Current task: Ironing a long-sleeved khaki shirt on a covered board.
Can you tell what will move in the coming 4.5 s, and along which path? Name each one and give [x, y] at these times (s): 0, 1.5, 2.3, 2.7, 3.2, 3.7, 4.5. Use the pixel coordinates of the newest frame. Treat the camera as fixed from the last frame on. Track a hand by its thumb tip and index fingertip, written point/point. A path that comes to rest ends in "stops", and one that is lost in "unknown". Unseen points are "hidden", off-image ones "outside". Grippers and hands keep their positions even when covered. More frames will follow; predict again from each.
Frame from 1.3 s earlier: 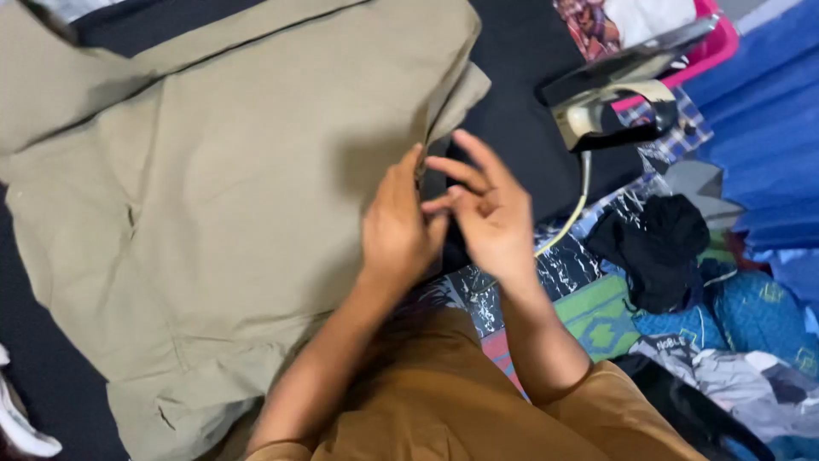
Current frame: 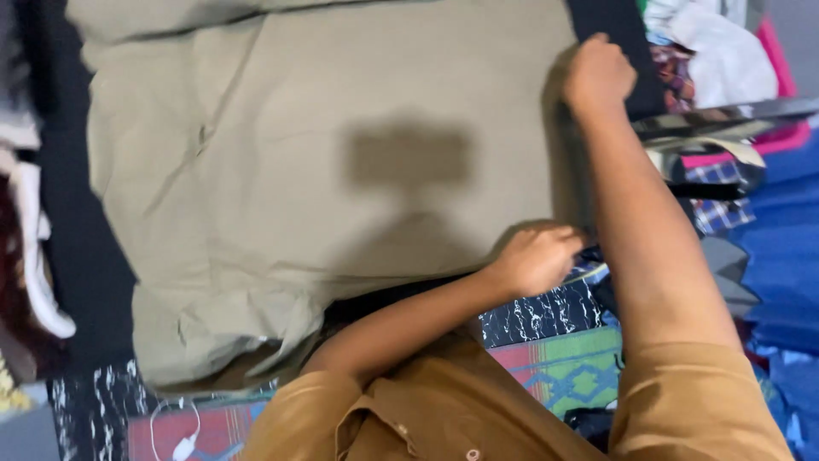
khaki long-sleeved shirt: [333, 147] [318, 154] [316, 167] [315, 172] [256, 172] stops
clothes iron with black handle: [704, 151] [704, 151] [704, 151] [704, 151] [704, 151] [549, 163] [479, 156]
left hand: [565, 258]/[578, 251] [81, 174]/[61, 186] [168, 314]/[145, 330] [200, 410]/[196, 441] [135, 320]/[118, 318] [321, 221]/[284, 170] [320, 204]/[280, 145]
right hand: [594, 62]/[598, 52] [520, 189]/[540, 149] [551, 232]/[548, 209] [558, 234]/[561, 214] [736, 190]/[724, 191] [549, 149]/[565, 129] [459, 142]/[497, 133]

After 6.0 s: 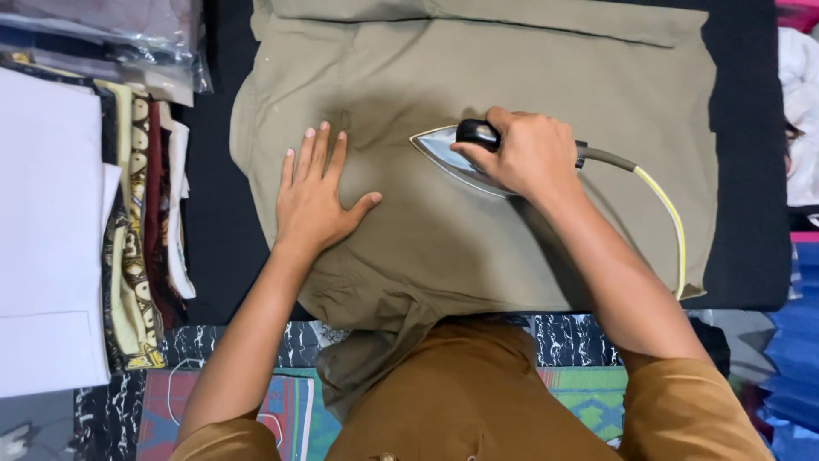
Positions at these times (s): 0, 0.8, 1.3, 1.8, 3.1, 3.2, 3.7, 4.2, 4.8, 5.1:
clothes iron with black handle: [486, 156] [444, 155] [441, 155] [499, 203] [563, 229] [558, 230] [527, 257] [536, 276] [612, 238] [656, 231]
left hand: [381, 201]/[340, 137] [372, 187]/[337, 132] [361, 184]/[320, 133] [360, 188]/[319, 137] [360, 187]/[322, 135] [359, 186]/[321, 136] [403, 264]/[362, 192] [396, 292]/[367, 215] [484, 280]/[474, 204] [485, 271]/[475, 203]
right hand: [463, 148]/[496, 138] [418, 163]/[450, 149] [412, 159]/[446, 146] [474, 215]/[502, 194] [533, 241]/[568, 229] [527, 241]/[563, 230] [482, 291]/[510, 264] [491, 314]/[519, 286] [580, 233]/[620, 236] [629, 217]/[672, 229]

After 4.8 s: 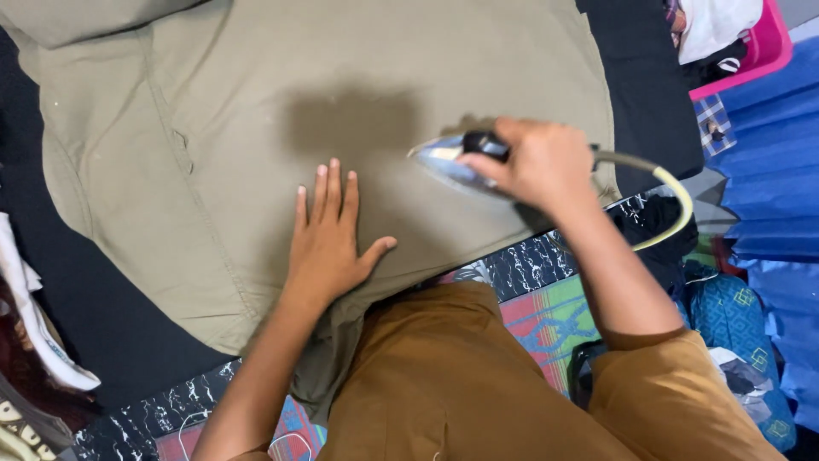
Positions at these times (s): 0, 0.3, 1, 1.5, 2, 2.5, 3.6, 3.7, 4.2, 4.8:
khaki long-sleeved shirt: [333, 141] [333, 141] [333, 141] [333, 141] [333, 141] [333, 141] [333, 141] [333, 141] [387, 125] [424, 115]
clothes iron with black handle: [486, 160] [529, 134] [563, 136] [572, 127] [548, 173] [721, 105] [755, 125] stops
left hand: [395, 246]/[352, 175] [390, 238]/[350, 174] [416, 258]/[385, 189] [417, 263]/[386, 195] [416, 270]/[389, 201] [414, 265]/[389, 198] [528, 81]/[554, 42] [549, 22]/[599, 1] outside outside
right hand: [462, 163]/[501, 150] [503, 126]/[550, 120] [550, 97]/[593, 115] [559, 80]/[603, 101] [532, 171]/[567, 168] [769, 80]/[765, 119] [757, 202]/[793, 199] [717, 220]/[709, 215] [598, 173]/[605, 163] [634, 30]/outside

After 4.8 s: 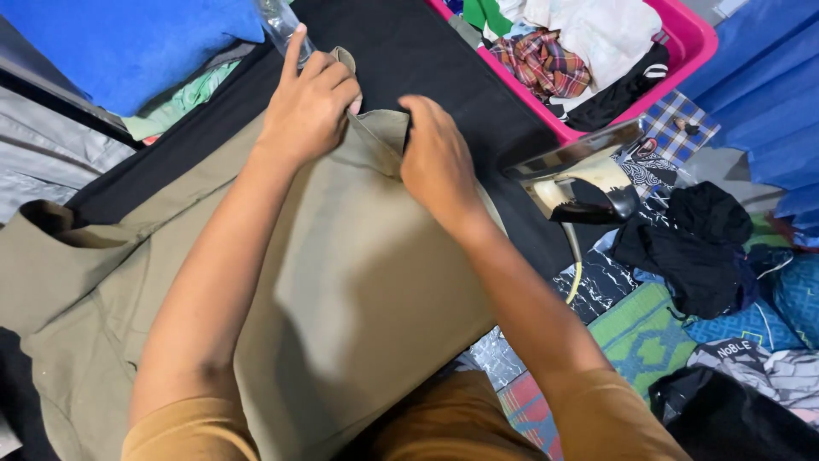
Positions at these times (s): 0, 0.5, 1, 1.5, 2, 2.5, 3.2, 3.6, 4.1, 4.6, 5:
khaki long-sleeved shirt: [282, 288] [277, 285] [267, 286] [265, 291] [264, 288] [263, 292] [253, 306] [253, 306] [253, 306] [265, 299] [251, 315]
left hand: [341, 91]/[346, 104] [353, 73]/[358, 82] [375, 148]/[367, 120] [372, 130]/[356, 98] [364, 88]/[347, 57] [354, 75]/[354, 75] [282, 258]/[258, 220] [204, 449]/[140, 446] outside outside outside
right hand: [423, 134]/[403, 102] [384, 136]/[401, 131] [422, 118]/[421, 107] [383, 173]/[409, 132] [386, 195]/[409, 144] [384, 201]/[415, 146] [383, 225]/[402, 158] [413, 266]/[411, 212] [465, 290]/[443, 267] [473, 286]/[461, 287] [468, 278]/[457, 280]

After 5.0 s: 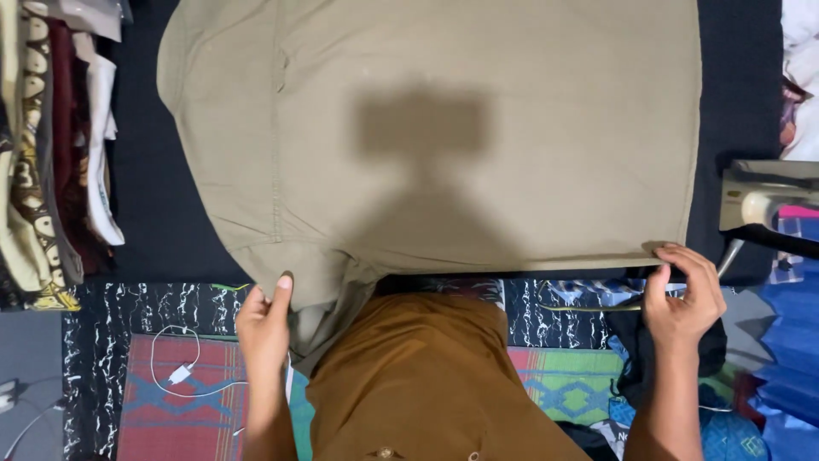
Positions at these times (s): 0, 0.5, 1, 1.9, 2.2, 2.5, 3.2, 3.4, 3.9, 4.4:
khaki long-sleeved shirt: [435, 115] [446, 113] [443, 115] [445, 82] [443, 72] [444, 66] [445, 65] [440, 66] [452, 65] [457, 61]
left hand: [285, 279]/[265, 317] [273, 299]/[254, 313] [232, 285]/[237, 276] [219, 94]/[224, 111] [233, 67]/[224, 99] [245, 58]/[253, 85] [253, 54]/[233, 89] [256, 75]/[238, 98] [223, 241]/[177, 233] [261, 276]/[256, 268]
right hand: [671, 262]/[663, 255] [677, 260]/[669, 256] [707, 236]/[705, 227] [697, 156]/[696, 141] [685, 137]/[687, 120] [675, 133]/[674, 117] [671, 125]/[667, 113] [662, 128]/[667, 113] [655, 136]/[671, 116] [660, 132]/[677, 111]

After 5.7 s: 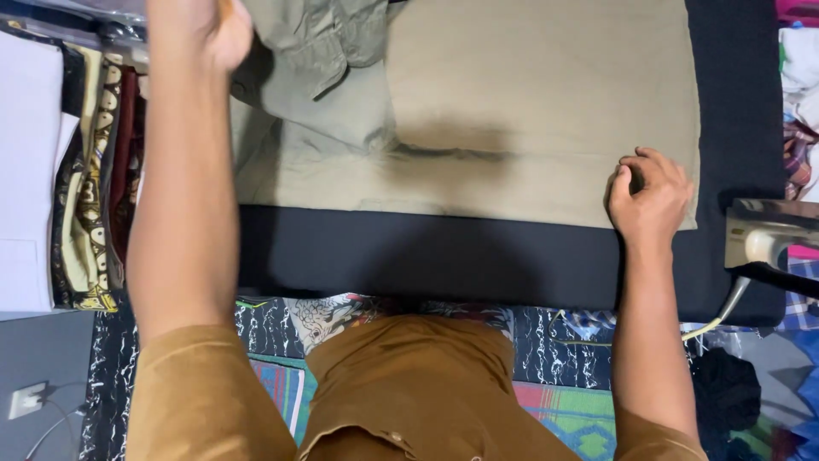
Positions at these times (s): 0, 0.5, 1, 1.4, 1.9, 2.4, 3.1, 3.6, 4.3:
khaki long-sleeved shirt: [461, 102] [464, 103] [465, 109] [458, 116] [442, 123] [440, 115] stops
right hand: [626, 173]/[623, 166] [630, 174]/[627, 165] [630, 177]/[627, 167] [636, 187]/[635, 172] [630, 227]/[648, 207] [647, 221]/[660, 206] [648, 222]/[661, 203] [647, 227]/[665, 202] [590, 204]/[620, 174]

